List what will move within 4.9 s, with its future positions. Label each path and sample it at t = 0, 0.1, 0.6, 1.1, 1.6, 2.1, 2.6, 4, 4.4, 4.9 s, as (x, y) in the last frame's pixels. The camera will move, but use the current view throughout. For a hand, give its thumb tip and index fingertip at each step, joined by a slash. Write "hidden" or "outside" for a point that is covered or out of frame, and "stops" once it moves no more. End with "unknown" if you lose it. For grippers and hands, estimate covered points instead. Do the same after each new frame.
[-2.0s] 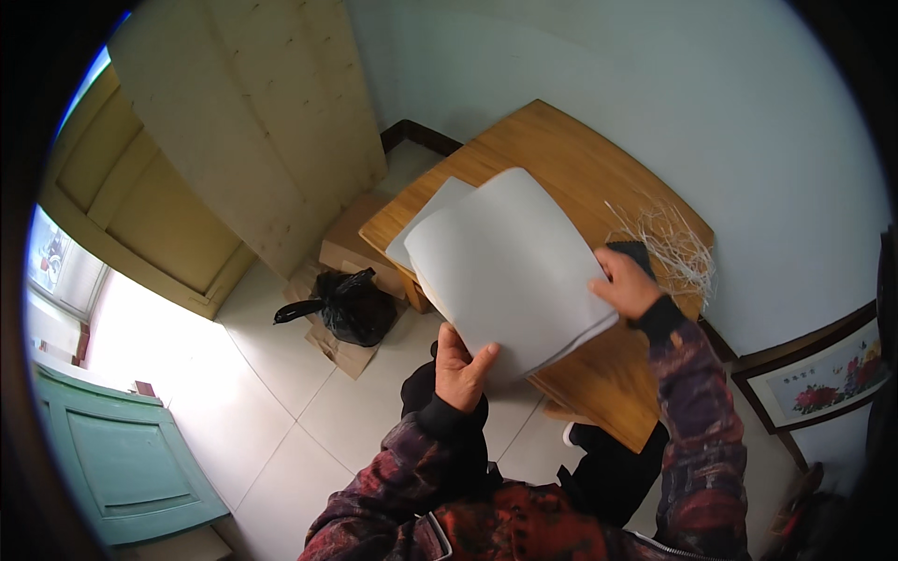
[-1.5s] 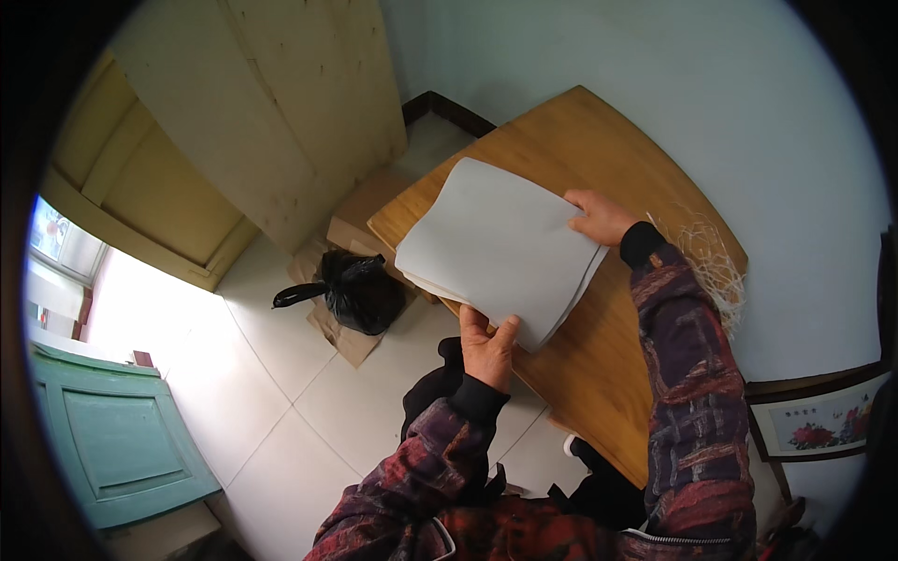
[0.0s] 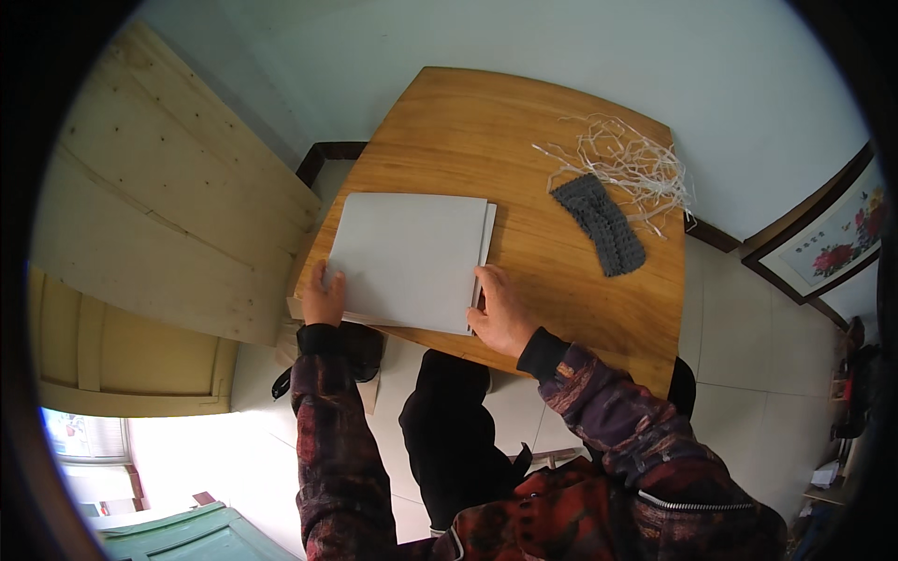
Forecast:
stack of white paper sheets: (410, 261) (411, 261) (412, 261) (416, 260) (411, 258) (411, 258) (411, 258) (411, 258) (409, 258) (393, 239)
gold foil sheet with white back: hidden hidden hidden hidden hidden (492, 231) (495, 236) (671, 298) (689, 315) (695, 322)
left hand: (339, 274)/(323, 260) (342, 277)/(327, 261) (341, 240)/(341, 234) (369, 276)/(350, 243) (454, 344)/(446, 286) (464, 339)/(453, 285) unknown
right hand: (471, 307)/(478, 270) (470, 306)/(479, 268) (447, 271)/(482, 237) (485, 265)/(496, 240) (484, 239)/(488, 246) (482, 240)/(489, 250) (486, 242)/(493, 254) (735, 339)/(725, 320) (742, 345)/(733, 324) (749, 351)/(739, 322)

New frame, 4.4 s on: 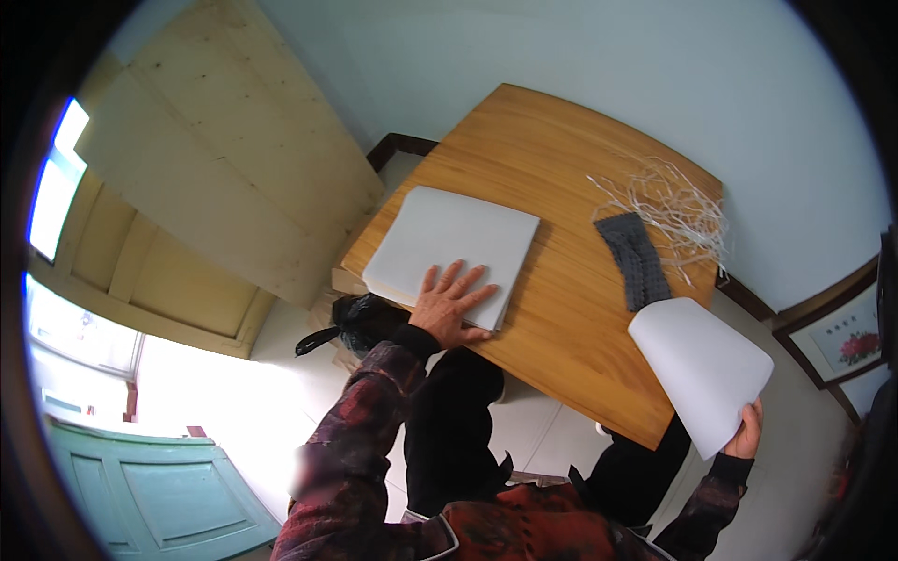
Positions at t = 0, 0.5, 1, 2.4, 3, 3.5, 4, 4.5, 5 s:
stack of white paper sheets: (453, 254) (443, 235) stops
gold foil sheet with white back: (702, 367) (705, 374) (711, 414) (654, 379) (604, 345) (597, 344) (595, 343) (590, 342) (599, 338)
left hand: (486, 338)/(492, 288) (472, 310)/(477, 262) (551, 349)/(569, 312) (534, 298)/(566, 296) (552, 330)/(551, 312) (542, 322)/(532, 286) (596, 328)/(598, 294) (554, 311)/(552, 272) (537, 380)/(559, 334)
right hand: (746, 408)/(742, 385) (749, 414)/(747, 383) (749, 464)/(744, 436) (704, 388)/(690, 384) (667, 351)/(657, 348) (662, 351)/(668, 349) (604, 333)/(614, 306) (617, 342)/(644, 312) (625, 340)/(647, 309)

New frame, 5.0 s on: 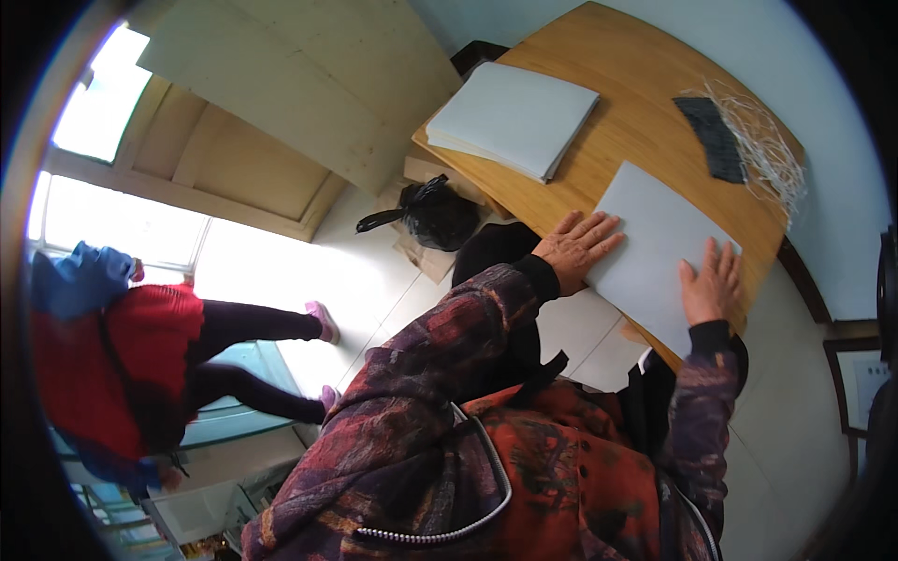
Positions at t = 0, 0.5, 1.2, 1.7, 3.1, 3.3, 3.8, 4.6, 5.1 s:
gold foil sheet with white back: (659, 252) (656, 258) (649, 269) (649, 263) (659, 250) (657, 249) (652, 255) (651, 246) (651, 245)
left hand: (589, 281)/(620, 235) (575, 273)/(611, 235) (567, 278)/(606, 249) (565, 272)/(606, 238) (567, 252)/(587, 246) (571, 251)/(584, 247) (586, 216)/(584, 223) (592, 199)/(579, 206) (591, 201)/(578, 207)
right hand: (685, 265)/(713, 240) (692, 283)/(716, 257) (548, 415)/(547, 415) (550, 394)/(548, 394) (669, 350)/(688, 319) (688, 340)/(690, 330) (713, 296)/(715, 308) (713, 272)/(716, 285) (715, 277)/(719, 282)

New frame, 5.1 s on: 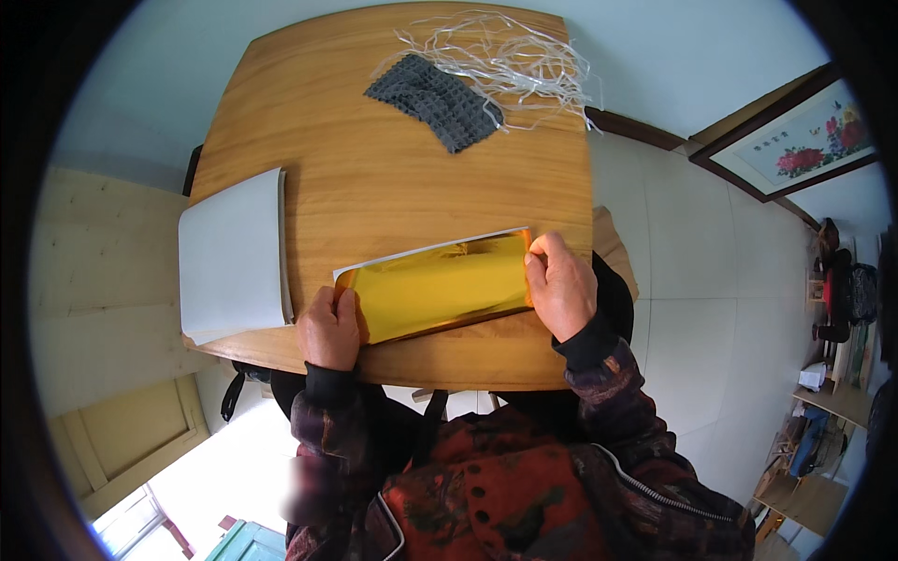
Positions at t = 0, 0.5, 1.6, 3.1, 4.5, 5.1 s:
left hand: (348, 291)/(343, 304) (346, 294)/(339, 308) (354, 299)/(332, 279) (345, 299)/(319, 271) stops
right hand: (530, 257)/(539, 258) (532, 265)/(532, 251) (544, 261)/(540, 240) (535, 265)/(536, 242) (545, 260)/(541, 236) (539, 264)/(535, 234)

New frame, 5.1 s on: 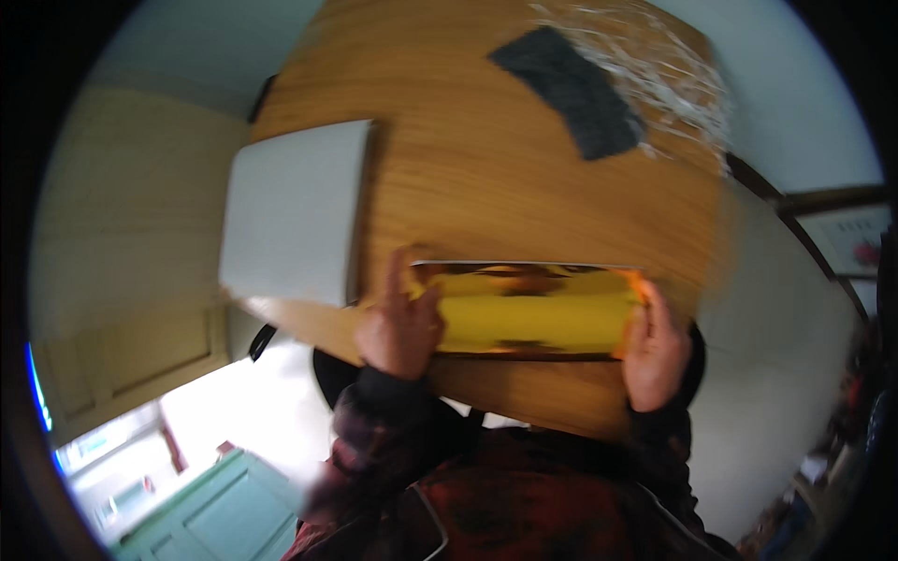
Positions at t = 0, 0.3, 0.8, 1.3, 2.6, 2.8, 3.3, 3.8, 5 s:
gold foil sheet with white back: (528, 309) (528, 306) (527, 305) (526, 305) (532, 304) (534, 306) (531, 311) (525, 308) (529, 281)
left hand: (427, 292)/(395, 251) (423, 290)/(390, 248) (418, 290)/(385, 248) (416, 289)/(384, 249) (436, 286)/(418, 272) (436, 288)/(426, 271) (435, 295)/(429, 274) (428, 292)/(426, 273) (599, 339)/(573, 269)
right hand: (639, 309)/(646, 277) (635, 312)/(642, 283) (629, 314)/(643, 276) (629, 314)/(643, 277) (602, 325)/(647, 271) (603, 328)/(647, 272) (604, 335)/(649, 274) (584, 345)/(610, 273) (580, 314)/(596, 254)

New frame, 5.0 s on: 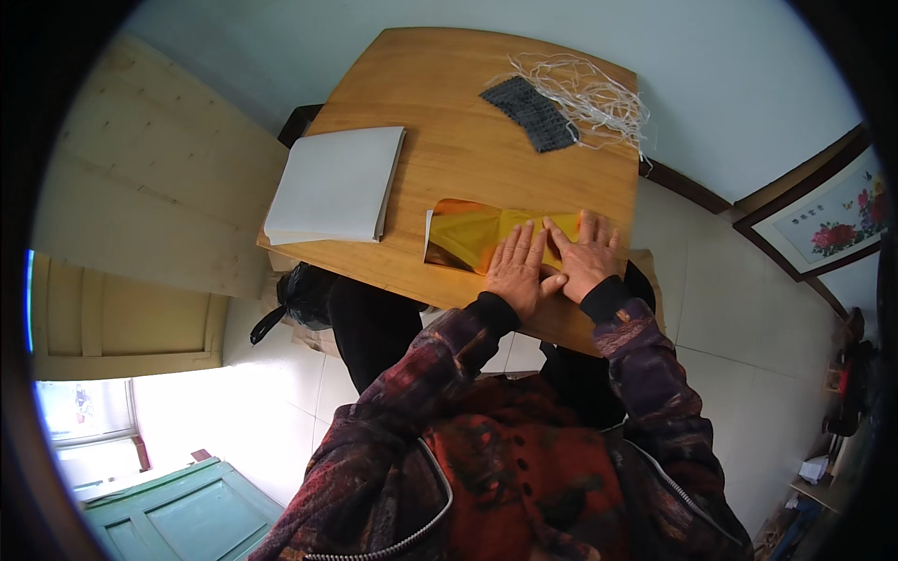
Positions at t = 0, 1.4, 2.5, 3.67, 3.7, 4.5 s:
gold foil sheet with white back: (505, 240) (510, 235) (507, 239) (505, 267) stops
left hand: (561, 279)/(537, 230) (477, 267)/(466, 226) (478, 264)/(465, 224) (477, 285)/(474, 240) (485, 287)/(484, 241) (465, 263)/(444, 218)
right hand: (546, 267)/(553, 221) (470, 266)/(496, 217) (502, 283)/(534, 235) (535, 317)/(567, 258) (536, 317)/(566, 259) (523, 316)/(532, 259)

